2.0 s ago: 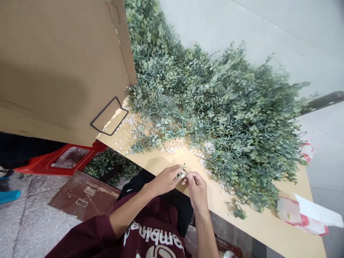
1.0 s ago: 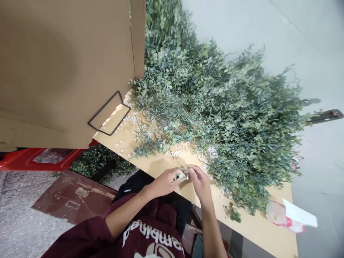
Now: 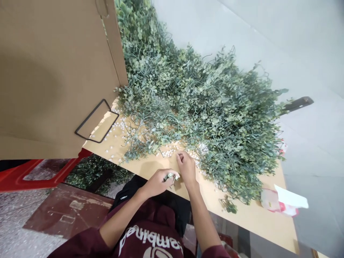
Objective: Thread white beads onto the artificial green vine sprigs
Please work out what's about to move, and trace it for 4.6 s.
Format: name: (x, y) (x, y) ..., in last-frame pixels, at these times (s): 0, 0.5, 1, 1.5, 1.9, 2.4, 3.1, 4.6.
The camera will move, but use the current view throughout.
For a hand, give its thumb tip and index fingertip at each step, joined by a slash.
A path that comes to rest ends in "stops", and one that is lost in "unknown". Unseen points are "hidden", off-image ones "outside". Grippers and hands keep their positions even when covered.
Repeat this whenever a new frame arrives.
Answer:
small green vine sprig: (171, 178) (171, 175) (169, 175) (172, 176) (180, 178) (181, 182) (179, 180) (178, 177)
left hand: (172, 179)/(179, 178) (174, 173)/(175, 175) (177, 178)/(173, 176) (177, 177)/(172, 175) (184, 184)/(183, 174) (186, 182)/(184, 182) (186, 181)/(184, 183) (183, 177)/(183, 179)
right hand: (179, 155)/(177, 156) (186, 172)/(183, 174) (183, 175)/(180, 176) (188, 177)/(184, 177) (191, 177)/(188, 177) (192, 180)/(188, 184) (191, 178)/(187, 182) (187, 176)/(184, 180)

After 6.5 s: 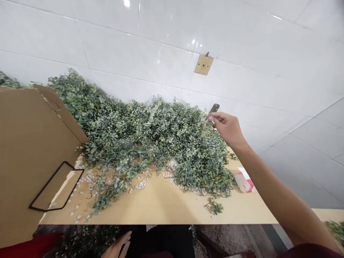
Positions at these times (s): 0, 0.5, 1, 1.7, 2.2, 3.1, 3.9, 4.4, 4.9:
small green vine sprig: (209, 125) (166, 252) (178, 249) (150, 249) (134, 233) (138, 204) (146, 199) (151, 192) (152, 193)
right hand: (210, 118)/(207, 119) (165, 237)/(168, 245) (172, 229)/(171, 236) (158, 220)/(159, 224) (146, 193)/(143, 187) (146, 209)/(148, 198) unknown

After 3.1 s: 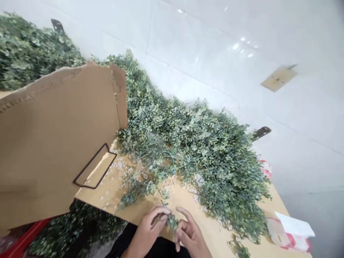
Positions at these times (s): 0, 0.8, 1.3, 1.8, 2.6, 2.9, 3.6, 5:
small green vine sprig: (169, 219) (171, 210) (179, 206) (178, 206) (175, 205) (175, 204) (177, 210) (177, 217)
left hand: (167, 217)/(170, 217) (166, 213)/(169, 200) (171, 211)/(173, 197) (171, 209)/(171, 193) (171, 212)/(168, 194) (170, 212)/(173, 198) (176, 214)/(178, 207) (176, 214)/(175, 200)

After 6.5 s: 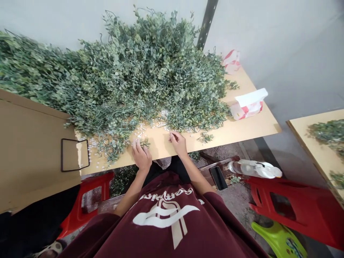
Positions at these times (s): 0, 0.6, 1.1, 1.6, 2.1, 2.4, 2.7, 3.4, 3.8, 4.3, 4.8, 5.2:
left hand: (145, 147)/(139, 138) (147, 148)/(141, 139) (147, 149)/(141, 140) (145, 149)/(141, 140) (146, 149)/(140, 141) (146, 150)/(138, 142) (147, 150)/(144, 147) (146, 147)/(141, 142) (147, 147)/(144, 142) (147, 148)/(149, 144) (148, 150)/(148, 147) (147, 154)/(144, 149)
right hand: (172, 135)/(169, 133) (166, 139)/(164, 140) (165, 138)/(164, 139) (165, 138)/(164, 139) (165, 139)/(164, 139) (165, 139)/(164, 139) (165, 139)/(164, 139) (165, 139)/(163, 139) (166, 138)/(164, 139) (166, 139)/(165, 139) (163, 141)/(163, 140) (163, 140)/(163, 140)

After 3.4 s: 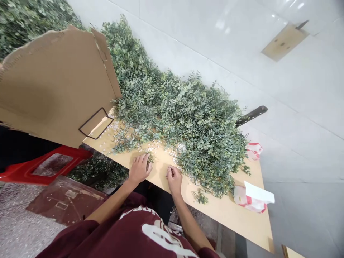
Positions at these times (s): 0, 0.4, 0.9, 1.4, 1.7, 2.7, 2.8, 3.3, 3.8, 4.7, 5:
small green vine sprig: (150, 158) (151, 161) (153, 163) (151, 165) (148, 166) (148, 171) (148, 174) (148, 175) (149, 173) (150, 177) (150, 185)
left hand: (149, 163)/(149, 155) (150, 162)/(151, 157) (149, 164)/(152, 161) (148, 166)/(151, 164) (146, 169)/(147, 163) (148, 174)/(147, 166) (146, 175)/(147, 169) (145, 173)/(146, 171) (135, 168)/(133, 169) (150, 163)/(154, 164) (154, 167)/(156, 174)
right hand: (170, 169)/(167, 167) (171, 169)/(168, 167) (170, 169)/(168, 168) (166, 169)/(166, 168) (167, 168)/(167, 168) (165, 177)/(164, 175) (157, 181)/(156, 178) (150, 181)/(150, 175) (161, 178)/(160, 178) (167, 169)/(168, 169) (165, 167)/(164, 167)

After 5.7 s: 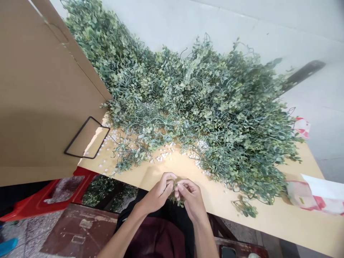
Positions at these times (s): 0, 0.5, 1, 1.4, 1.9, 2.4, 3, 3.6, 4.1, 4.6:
small green vine sprig: (177, 196) (174, 197) (173, 195) (172, 195) (172, 195) (172, 195) (172, 196) (171, 201) outside (140, 242)
left hand: (173, 184)/(176, 180) (174, 186)/(180, 175) (173, 187)/(179, 174) (173, 187)/(179, 174) (172, 185)/(180, 173) (173, 186)/(181, 175) (174, 187)/(183, 176) (171, 189)/(179, 177) (157, 256)/(176, 227) (124, 230)/(135, 207)
right hand: (179, 185)/(178, 185) (177, 186)/(176, 184) (178, 186)/(177, 185) (177, 186)/(176, 184) (177, 186)/(176, 184) (177, 186)/(176, 184) (176, 186)/(176, 186) (176, 190)/(174, 184) (168, 250)/(161, 252) (170, 180)/(168, 171)

